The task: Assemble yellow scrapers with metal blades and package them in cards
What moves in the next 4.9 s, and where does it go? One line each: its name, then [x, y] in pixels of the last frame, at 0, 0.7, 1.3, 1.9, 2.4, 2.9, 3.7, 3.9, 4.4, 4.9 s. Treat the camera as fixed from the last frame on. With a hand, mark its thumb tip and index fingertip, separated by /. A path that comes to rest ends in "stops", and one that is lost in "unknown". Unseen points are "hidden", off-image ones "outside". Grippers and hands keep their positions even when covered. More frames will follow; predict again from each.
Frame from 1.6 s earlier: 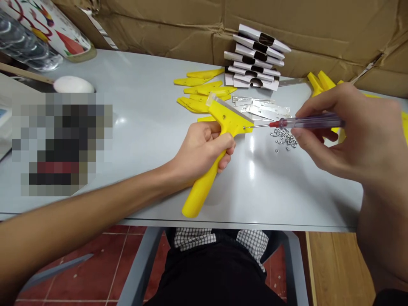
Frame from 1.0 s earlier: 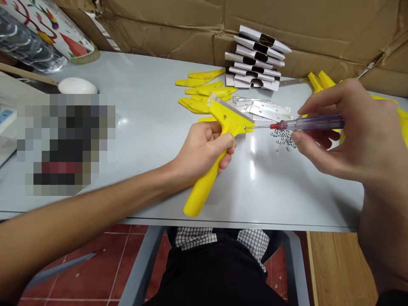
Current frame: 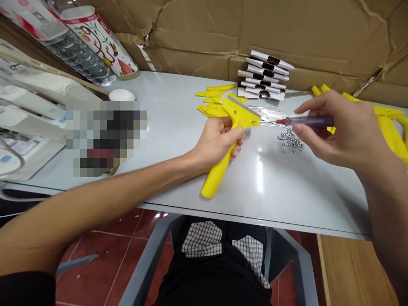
yellow scraper with metal blade: [230, 140] [227, 138] [228, 136] [227, 137] [227, 137] [228, 136] [227, 134] [227, 135] [228, 133] [229, 130]
clear purple screwdriver with red collar: [298, 122] [291, 121] [291, 119] [292, 119] [291, 120] [290, 131] [276, 157] [278, 160] [279, 162] [283, 169]
left hand: [246, 136]/[239, 134] [244, 133]/[237, 133] [244, 134]/[237, 133] [243, 134]/[237, 132] [243, 134]/[237, 133] [244, 135]/[237, 134] [243, 126]/[239, 134] [244, 127]/[239, 133] [239, 115]/[235, 124] [249, 110]/[238, 92]
right hand: [294, 128]/[297, 119] [291, 132]/[293, 118] [295, 128]/[294, 120] [293, 123]/[298, 120] [292, 127]/[290, 120] [288, 134]/[280, 128] [281, 160]/[275, 158] [280, 160]/[275, 160] [283, 164]/[275, 156] [287, 157]/[282, 159]

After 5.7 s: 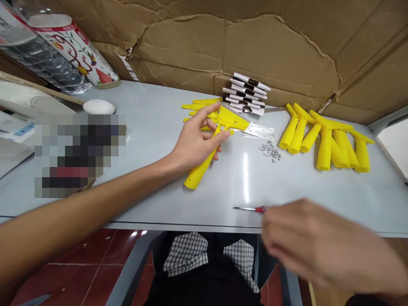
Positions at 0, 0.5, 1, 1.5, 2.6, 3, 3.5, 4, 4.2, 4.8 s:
yellow scraper with metal blade: [215, 143] [217, 143] [213, 142] [221, 151] [223, 143] [228, 142] [229, 155] [227, 162] stops
clear purple screwdriver with red collar: [261, 210] [270, 182] hidden hidden [283, 173] stops
left hand: [235, 137]/[223, 106] [229, 135]/[227, 107] [227, 140]/[229, 123] [231, 151]/[235, 147] [231, 146]/[235, 136] [229, 155]/[244, 142] [245, 149]/[249, 131] [243, 149]/[247, 139] [239, 146]/[240, 140] [242, 148]/[241, 143]
right hand: [270, 230]/[275, 241] [261, 199]/[261, 205] [253, 164]/[253, 166] [247, 147]/[246, 148] [246, 140]/[251, 135] [252, 142]/[251, 139] [259, 149]/[258, 128] [253, 147]/[251, 144] [276, 145]/[276, 145] [279, 150]/[275, 155]

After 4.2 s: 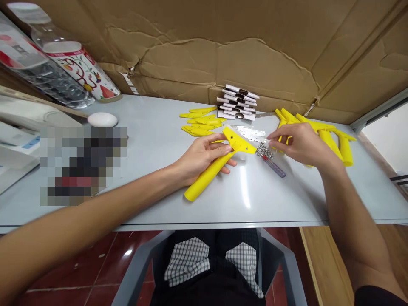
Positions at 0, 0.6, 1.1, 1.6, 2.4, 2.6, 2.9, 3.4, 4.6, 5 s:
yellow scraper with metal blade: [221, 162] [221, 163] [222, 177] [222, 178] [222, 176] [222, 176] [221, 176] [222, 178] [218, 168] [217, 168]
clear purple screwdriver with red collar: [272, 165] [272, 165] hidden hidden hidden hidden hidden hidden [257, 152] [256, 150]
small metal screw: hidden hidden hidden hidden hidden [240, 150] [240, 151] hidden [230, 142] [229, 143]
left hand: [233, 147]/[234, 142] [236, 149]/[235, 145] [247, 164]/[238, 157] [248, 167]/[238, 161] [244, 163]/[238, 161] [243, 160]/[238, 159] [245, 162]/[241, 159] [249, 166]/[240, 163] [231, 149]/[225, 147] [232, 150]/[224, 148]
right hand: [266, 145]/[266, 145] [270, 150]/[267, 155] [244, 152]/[244, 156] [241, 151]/[246, 153] [238, 148]/[247, 154] [243, 146]/[246, 152] [243, 150]/[240, 152] [236, 155]/[247, 151] [255, 155]/[252, 154] [254, 154]/[250, 152]

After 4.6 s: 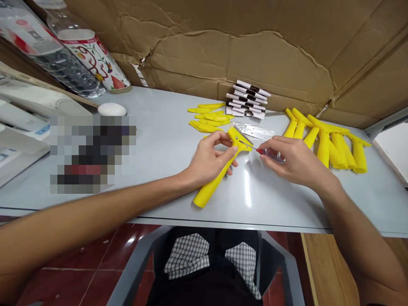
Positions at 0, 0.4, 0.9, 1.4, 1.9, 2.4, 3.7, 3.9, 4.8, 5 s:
clear purple screwdriver with red collar: [266, 152] [266, 150] [270, 145] [272, 145] [272, 143] [272, 143] [272, 144] stops
right hand: [264, 155]/[259, 154] [262, 154]/[258, 152] [269, 147]/[266, 151] [271, 149]/[270, 146] [272, 147]/[275, 140] [273, 150]/[272, 141] [274, 149]/[275, 144] [271, 147]/[277, 145] [270, 150]/[273, 145] [271, 150]/[277, 151]

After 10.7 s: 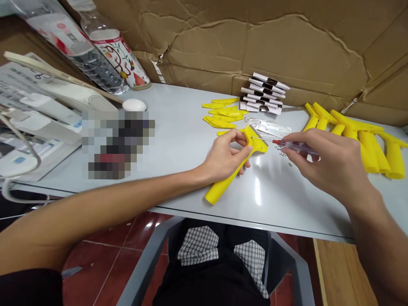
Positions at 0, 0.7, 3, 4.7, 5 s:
yellow scraper with metal blade: [237, 165] [236, 166] [242, 151] [255, 152] [256, 152]
clear purple screwdriver with red collar: [289, 145] [288, 146] [284, 165] stops
left hand: [256, 148]/[247, 145] [254, 148]/[247, 146] [248, 132]/[241, 125] [262, 84]/[257, 76] unknown
right hand: [287, 148]/[282, 145] [285, 149]/[279, 146] [257, 200]/[266, 185] [274, 124]/[276, 126] [273, 125]/[275, 127]

